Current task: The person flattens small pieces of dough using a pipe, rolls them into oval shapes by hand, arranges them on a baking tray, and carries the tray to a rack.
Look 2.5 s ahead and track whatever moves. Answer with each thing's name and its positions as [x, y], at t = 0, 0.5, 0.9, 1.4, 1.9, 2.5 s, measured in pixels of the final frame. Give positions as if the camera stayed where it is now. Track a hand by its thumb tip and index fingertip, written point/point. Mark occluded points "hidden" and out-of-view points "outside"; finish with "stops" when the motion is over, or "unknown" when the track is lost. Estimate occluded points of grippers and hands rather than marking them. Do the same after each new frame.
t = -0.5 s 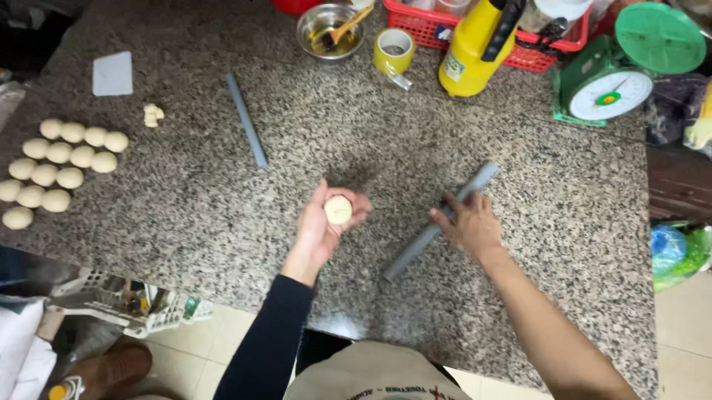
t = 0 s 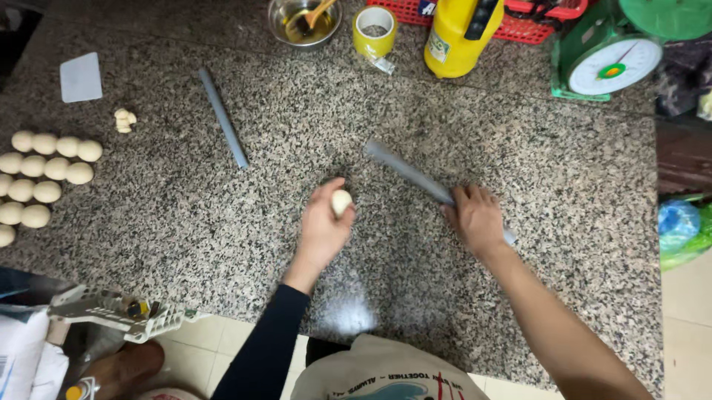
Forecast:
thick gray plastic pipe: [439, 192] [407, 137] [390, 144] [366, 228] [365, 212] [400, 189]
pale round dough piece: [340, 202] [348, 211] [355, 217] [363, 225] stops
left hand: [351, 203]/[345, 183] [389, 183]/[371, 159] [390, 184]/[372, 161] [347, 233]/[340, 211] [349, 186]/[336, 156] [359, 227]/[364, 201]
right hand: [443, 207]/[454, 191] [422, 181]/[436, 172] [412, 182]/[426, 174] [378, 237]/[383, 217] [376, 187]/[389, 161] [416, 204]/[421, 194]

